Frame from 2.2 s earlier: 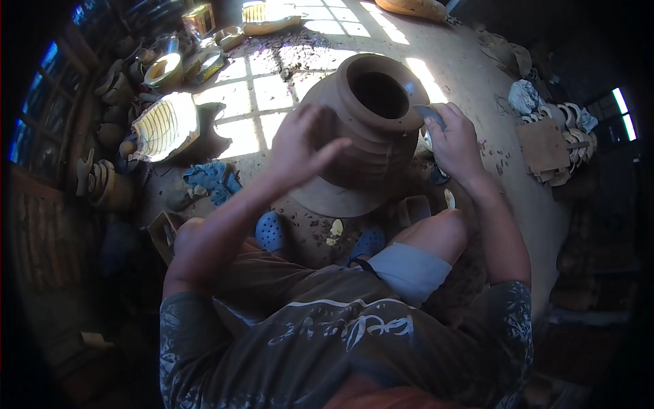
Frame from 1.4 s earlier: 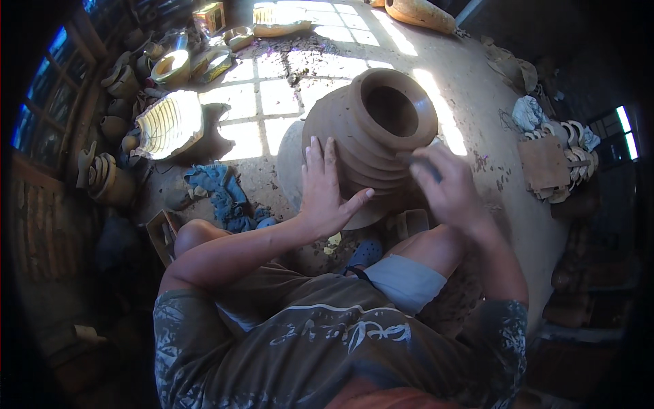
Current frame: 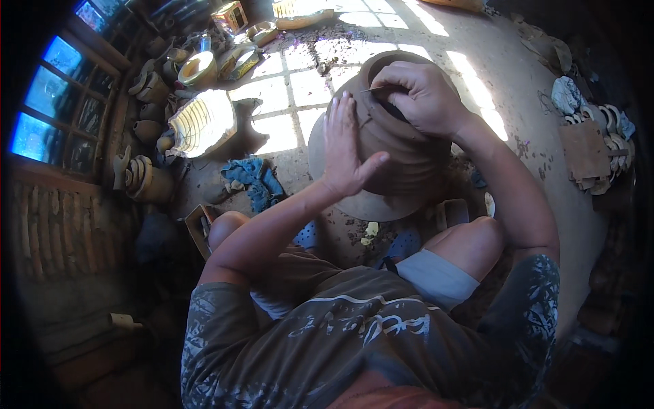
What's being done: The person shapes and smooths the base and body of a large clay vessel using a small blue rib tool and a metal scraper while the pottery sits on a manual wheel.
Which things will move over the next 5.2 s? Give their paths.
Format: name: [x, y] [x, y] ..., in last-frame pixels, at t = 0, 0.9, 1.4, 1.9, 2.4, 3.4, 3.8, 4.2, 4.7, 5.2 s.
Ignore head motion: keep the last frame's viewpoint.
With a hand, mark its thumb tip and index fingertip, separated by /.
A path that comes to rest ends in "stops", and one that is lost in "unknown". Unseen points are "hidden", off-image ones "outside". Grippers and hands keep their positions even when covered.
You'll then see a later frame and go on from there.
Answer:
large ribbed clay vessel: [390, 128] [394, 123] [436, 149] [412, 139] [408, 136] [388, 121] [416, 85] [420, 95] [420, 107] [422, 115]
small blue rib tool: [376, 90] [444, 77] hidden hidden hidden hidden [407, 221] stops
left hand: [390, 158]/[350, 98] [360, 38]/[369, 52] [472, 155]/[451, 118] [408, 128]/[388, 102] [397, 138]/[402, 80] [326, 94]/[355, 101] [302, 22]/[340, 20] [320, 44]/[361, 49] [352, 65]/[376, 66] [363, 78]/[384, 77]
right hand: [387, 92]/[377, 84] [467, 87]/[461, 77] [462, 228]/[464, 225] [402, 289]/[403, 284] [471, 247]/[475, 239] [447, 118]/[425, 111] [506, 94]/[482, 70] [502, 108]/[475, 90] [494, 120]/[474, 101] [469, 123]/[467, 102]

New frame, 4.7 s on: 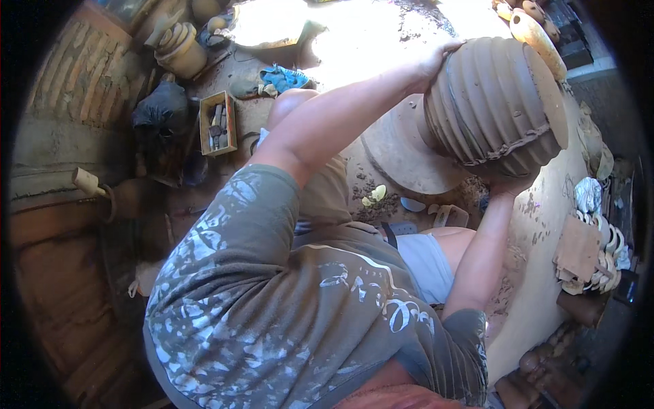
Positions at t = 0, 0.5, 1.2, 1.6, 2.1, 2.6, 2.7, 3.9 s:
large ribbed clay vessel: [490, 109] [486, 120] [489, 151] [486, 153] [484, 154] [486, 141] [486, 135] [459, 101]
round pottery wheel: [414, 145] [414, 145] [414, 145] [410, 130] [409, 130] [418, 148] stops
left hand: [462, 42]/[474, 56] [458, 58]/[471, 70] [455, 85]/[461, 93] [400, 184]/[408, 172] [401, 186]/[400, 183] [458, 75]/[475, 91] [461, 69]/[478, 87] [411, 56]/[419, 63]
right hand: [540, 159]/[530, 135] [517, 149]/[522, 134] [523, 180]/[531, 168] [520, 180]/[528, 171] [516, 183]/[524, 175] [512, 161]/[524, 152] [509, 158]/[520, 148] [526, 160]/[522, 146]

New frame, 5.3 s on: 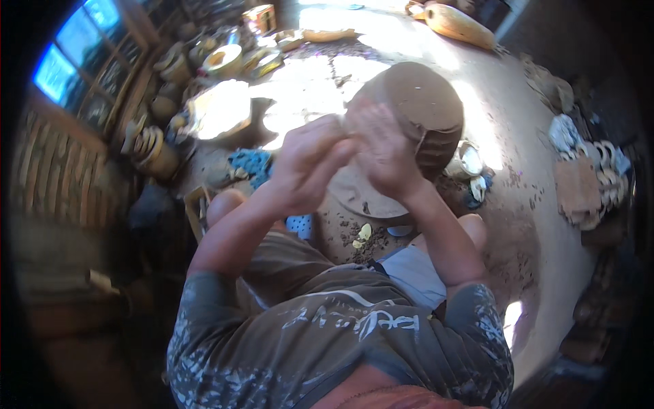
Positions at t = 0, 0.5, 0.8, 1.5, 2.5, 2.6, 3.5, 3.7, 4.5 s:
thin wooden-handled needle tool: hidden hidden hidden hidden hidden hidden [489, 77] [406, 62] [374, 56]
clay-covered cutting string: hidden hidden hidden hidden hidden hidden [370, 30] [390, 41] [336, 40]
left hand: [348, 144]/[343, 150] [309, 139]/[319, 131] [223, 92]/[234, 78] [268, 90]/[269, 61] [327, 75]/[332, 57] [339, 75]/[344, 58] [364, 23]/[377, 35] outside [335, 44]/[342, 51]
right hand: [358, 138]/[351, 112] [362, 109]/[356, 103] [301, 153]/[295, 147] [292, 137]/[295, 132] [392, 81]/[388, 81] [390, 90]/[386, 88] [538, 51]/[518, 54] [415, 37]/[400, 35] [382, 35]/[375, 37]

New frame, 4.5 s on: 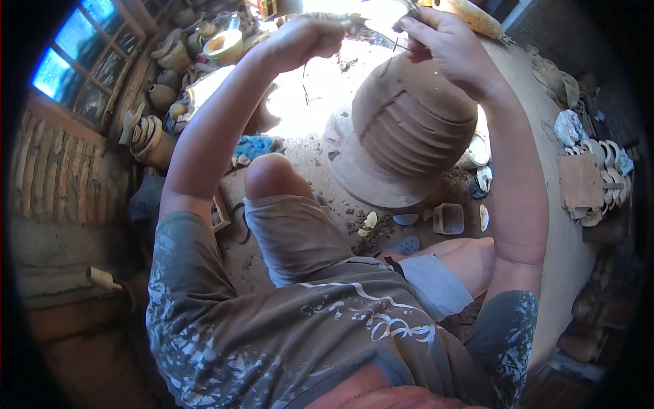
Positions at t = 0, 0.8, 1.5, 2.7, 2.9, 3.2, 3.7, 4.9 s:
large ribbed clay vessel: [413, 118] [413, 118] [397, 110] [404, 114] [406, 114] [407, 108] [417, 106] [418, 107]
small blue rib tool: [406, 218] [406, 218] hidden hidden hidden [505, 174] [420, 56] [437, 58]
thin wooden-handled needle tool: [393, 42] [426, 257] hidden hidden hidden hidden hidden hidden
left hand: [350, 27]/[357, 34] [249, 31]/[234, 27] [356, 112]/[327, 74] [370, 97]/[347, 62] [371, 85]/[352, 53] [368, 81]/[351, 61] [424, 136]/[373, 76] [418, 120]/[382, 55]
right hand: [404, 20]/[395, 22] [422, 234]/[423, 230] [404, 216]/[401, 212] [443, 214]/[442, 211] [444, 215]/[441, 215] [506, 170]/[501, 169] [426, 58]/[418, 50] [441, 64]/[431, 57]

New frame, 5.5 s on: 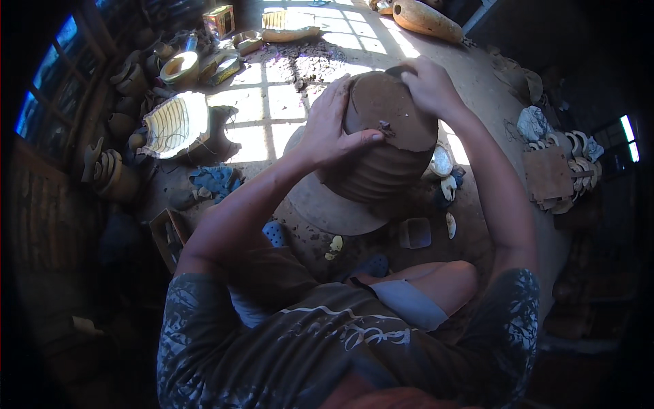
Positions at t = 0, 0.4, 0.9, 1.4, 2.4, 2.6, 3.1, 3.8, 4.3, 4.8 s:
large ribbed clay vessel: [380, 138] [367, 141] [379, 143] [402, 130] [380, 132] [375, 138] [379, 140] [372, 144] [378, 143] [381, 143]
small blue rib tool: [399, 72] [363, 110] [347, 124] [342, 111] [370, 67] [370, 94] [358, 69] [367, 84] [381, 81] [399, 85]
left hand: [380, 139]/[350, 77] [372, 136]/[339, 78] [363, 136]/[339, 81] [323, 94]/[330, 77] [391, 166]/[342, 98] [386, 168]/[343, 99] [392, 170]/[346, 96] [390, 157]/[348, 88] [398, 162]/[348, 88] [399, 160]/[345, 87]
right hand: [404, 76]/[398, 69] [375, 105]/[363, 100] [354, 117]/[342, 110] [349, 137]/[335, 116] [384, 72]/[378, 60] [384, 97]/[374, 86] [374, 72]/[365, 61] [385, 91]/[376, 86] [397, 85]/[393, 77] [411, 88]/[407, 84]

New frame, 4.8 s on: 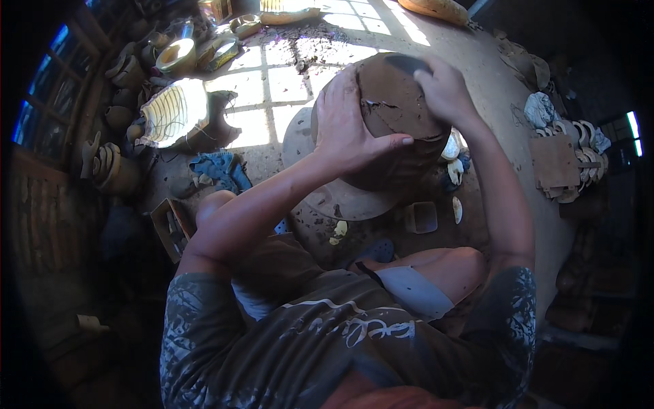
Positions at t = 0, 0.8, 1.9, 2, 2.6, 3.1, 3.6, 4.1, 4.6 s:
large ribbed clay vessel: [388, 125] [386, 124] [389, 126] [384, 126] [382, 133] [383, 125] [372, 125] [380, 126] [371, 125]
small blue rib tool: [408, 64] [415, 77] [434, 91] [405, 104] [350, 77] [375, 45] [406, 135] [360, 46] [377, 112]
left hand: [407, 143]/[349, 66] [395, 137]/[348, 62] [403, 146]/[357, 64] [399, 148]/[356, 63] [388, 157]/[341, 75] [389, 156]/[335, 77] [359, 128]/[334, 61] [398, 162]/[339, 90] [365, 138]/[334, 66]
right hand: [420, 68]/[416, 63] [433, 88]/[423, 76] [448, 100]/[436, 91] [427, 112]/[417, 101] [371, 81]/[357, 74] [387, 49]/[381, 41] [421, 136]/[409, 132] [370, 49]/[359, 39] [390, 109]/[378, 103]

